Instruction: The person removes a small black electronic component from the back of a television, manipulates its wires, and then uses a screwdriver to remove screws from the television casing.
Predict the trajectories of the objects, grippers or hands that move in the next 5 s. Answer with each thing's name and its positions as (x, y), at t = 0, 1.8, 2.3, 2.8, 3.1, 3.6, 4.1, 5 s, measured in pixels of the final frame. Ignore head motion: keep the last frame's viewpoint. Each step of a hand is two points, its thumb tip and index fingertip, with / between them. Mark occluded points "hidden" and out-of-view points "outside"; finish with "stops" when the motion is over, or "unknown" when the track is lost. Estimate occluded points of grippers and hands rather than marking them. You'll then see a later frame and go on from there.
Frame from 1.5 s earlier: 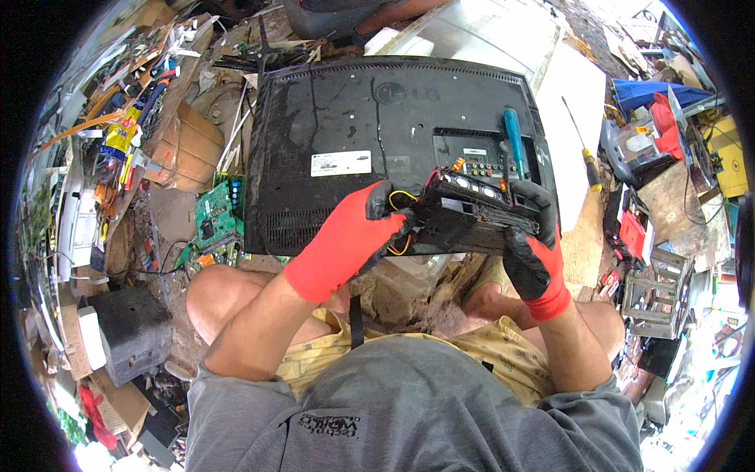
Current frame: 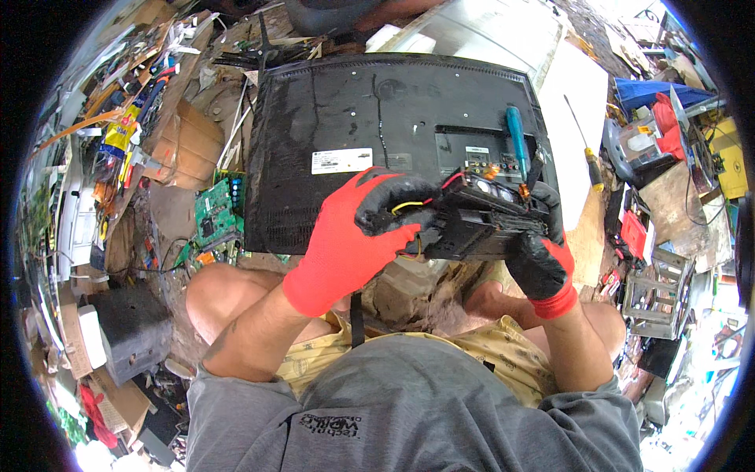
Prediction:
small black component with wires: (448, 212) (413, 208) (388, 193) (411, 171) (413, 157) (415, 161) (413, 173) (195, 214)
flat black plastic cover: (486, 224) (473, 223) (463, 216) (477, 200) (527, 161) (484, 188) (439, 212) (202, 220)
left hand: (413, 225)/(410, 187) (384, 189)/(389, 163) (371, 176)/(384, 147) (362, 167)/(375, 147) (365, 166)/(369, 145) (390, 182)/(390, 162) (417, 200)/(412, 169) (166, 215)/(161, 207)
right hand: (523, 232)/(522, 189) (497, 239)/(512, 182) (499, 217)/(502, 178) (517, 203)/(510, 186) (558, 192)/(547, 170) (528, 203)/(520, 186) (506, 223)/(506, 184) (549, 266)/(547, 228)

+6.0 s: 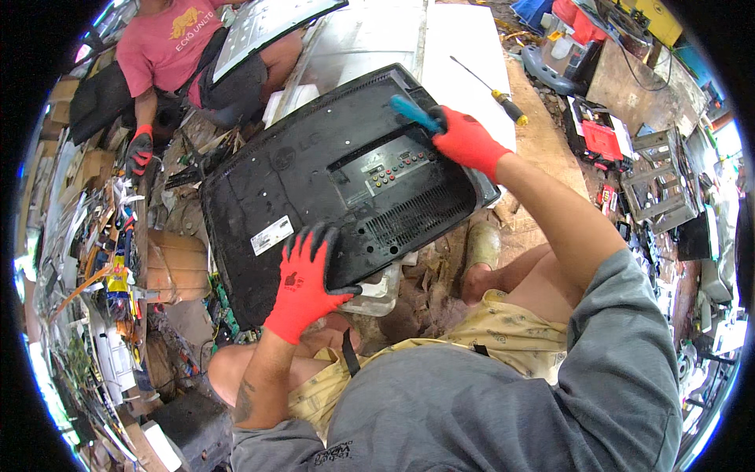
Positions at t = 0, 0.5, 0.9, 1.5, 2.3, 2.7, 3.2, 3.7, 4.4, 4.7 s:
black LG television: (342, 195) (343, 192) (345, 192) (334, 197) (329, 210) (323, 217) (331, 213) (329, 217) (327, 226) (336, 220)
blue-handled screwdriver: (431, 124) (469, 134) (486, 141) (488, 223) (417, 84) hidden hidden hidden hidden (427, 84)
left hand: (353, 294)/(336, 231) (345, 290)/(337, 237) (344, 293)/(327, 244) (278, 287)/(268, 252) (244, 286)/(234, 275) (251, 305)/(230, 292) (257, 306)/(230, 289) (251, 300)/(233, 284) (241, 299)/(245, 290) (247, 294)/(251, 283)
right hand: (440, 135)/(439, 119) (466, 144)/(479, 136) (482, 148)/(490, 149) (482, 226)/(488, 226) (405, 92)/(406, 89) (408, 94)/(405, 88) (419, 83)/(415, 85) (475, 299)/(473, 297) (443, 79)/(436, 76) (424, 93)/(422, 96)

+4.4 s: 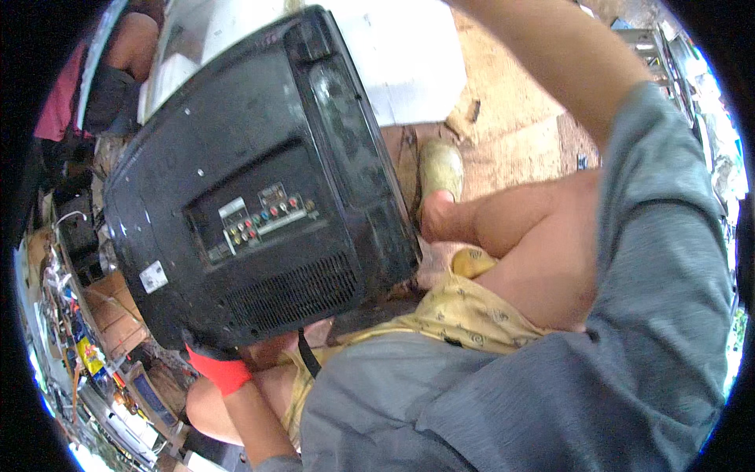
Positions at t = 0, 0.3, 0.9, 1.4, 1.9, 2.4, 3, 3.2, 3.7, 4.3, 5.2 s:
black LG television: (254, 189) (248, 186) (247, 202) (245, 201) (242, 210) (215, 214) (210, 229) (228, 212) (228, 199) (228, 215) (235, 206)
blue-handled screwdriver: hidden outside (402, 10) (397, 2) (397, 60) (412, 32) (374, 36) (377, 46) (356, 81) (346, 111) (389, 76)
left hand: (188, 328)/(189, 312) (190, 321)/(189, 306) (167, 322)/(163, 307) (167, 321)/(164, 308) (162, 301)/(165, 282) (160, 295)/(155, 283) (166, 308)/(157, 297) (165, 298)/(157, 288) (150, 297)/(161, 285) (151, 305)/(154, 292) (166, 308)/(167, 294)
right hand: outside (312, 2)/(310, 7) (385, 24)/(381, 29) (373, 10)/(367, 15) (381, 75)/(388, 81) (395, 45)/(388, 53) (363, 45)/(355, 56) (357, 53)/(351, 59) (349, 104)/(346, 105) (348, 142)/(339, 137) (388, 95)/(383, 91)

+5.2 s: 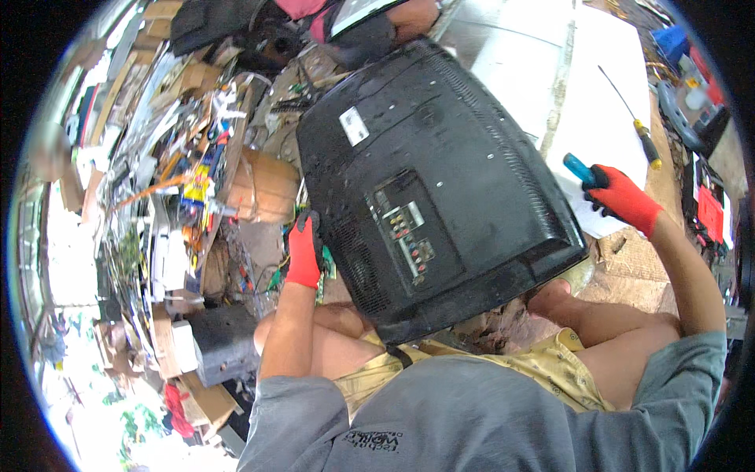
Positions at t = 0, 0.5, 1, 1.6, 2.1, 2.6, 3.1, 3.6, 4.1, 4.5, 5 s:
black LG television: (431, 195) (414, 200) stops
blue-handled screwdriver: (593, 182) (569, 237) (557, 252) (379, 96) (355, 101) (363, 96) (362, 95) (380, 104) (372, 103) (378, 105) (379, 107)
left hand: (315, 216)/(320, 210) (353, 248)/(342, 226) (347, 232)/(346, 218) (378, 165)/(379, 133) (384, 144)/(386, 134) (389, 138)/(391, 127) (388, 137)/(388, 123) (397, 135)/(395, 126) (399, 137)/(390, 120) (404, 133)/(394, 123) (411, 137)/(402, 120)
right hand: (587, 194)/(585, 190) (586, 257)/(580, 218) (560, 286)/(554, 225) (386, 109)/(379, 65) (360, 106)/(355, 74) (362, 105)/(366, 55) (365, 99)/(368, 72) (340, 78)/(336, 39) (341, 89)/(335, 79) (346, 100)/(323, 56) (342, 92)/(331, 68)

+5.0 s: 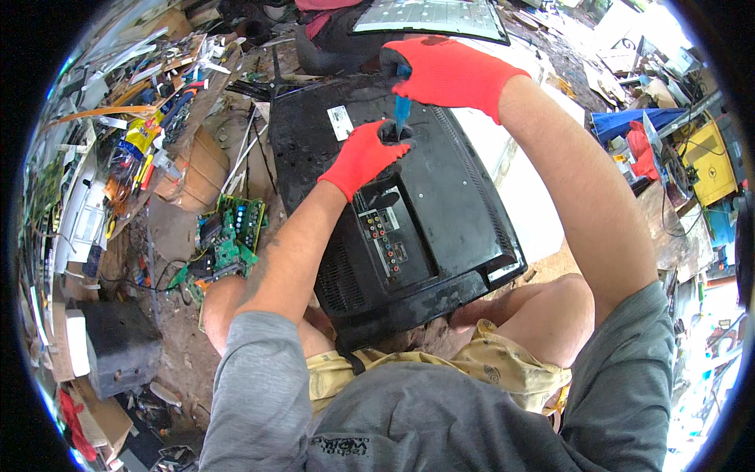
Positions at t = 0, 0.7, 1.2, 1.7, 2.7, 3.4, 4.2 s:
blue-handled screwdriver: (402, 112) (417, 112) (408, 105) (418, 108) (419, 112) (448, 121) (467, 132)
left hand: (409, 148)/(398, 132) (416, 146)/(400, 127) (408, 146)/(396, 128) (417, 143)/(401, 122) (401, 169)/(389, 151) (388, 178)/(387, 151) (402, 174)/(395, 152)
right hand: (400, 86)/(393, 61) (414, 85)/(413, 63) (402, 82)/(394, 61) (431, 84)/(411, 65) (409, 148)/(412, 133) (420, 149)/(423, 135) (435, 146)/(435, 138)

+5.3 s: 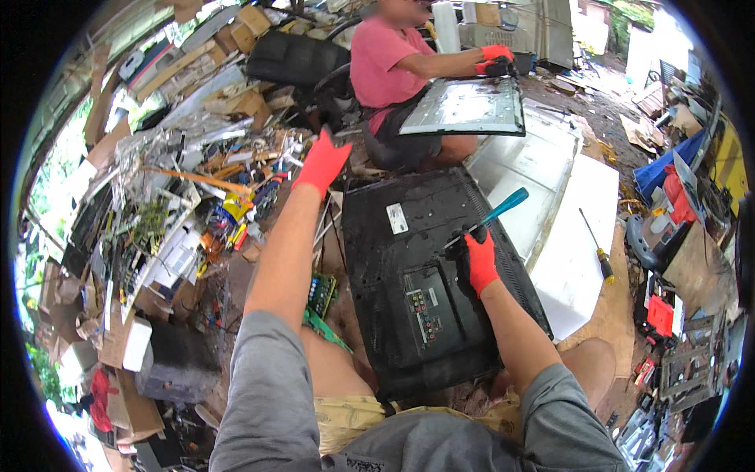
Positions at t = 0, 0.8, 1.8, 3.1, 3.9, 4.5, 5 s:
black LG television: (434, 277) (443, 283) (442, 287) (443, 301) (455, 295) stops
blue-handled screwdriver: (488, 217) (529, 211) (542, 255) (542, 255) (544, 250) (518, 241) (458, 312)
left hand: (353, 144)/(336, 126) (372, 284)/(354, 271) (367, 262)/(360, 274) (388, 376)/(386, 357) (408, 357)/(411, 332) (418, 330)/(420, 304) (460, 337)/(466, 324)
right hand: (467, 233)/(470, 223) (538, 237)/(537, 233) (501, 386)/(488, 338) (519, 316)/(525, 286) (552, 285)/(561, 271) (532, 295)/(522, 289) (504, 310)/(507, 263)

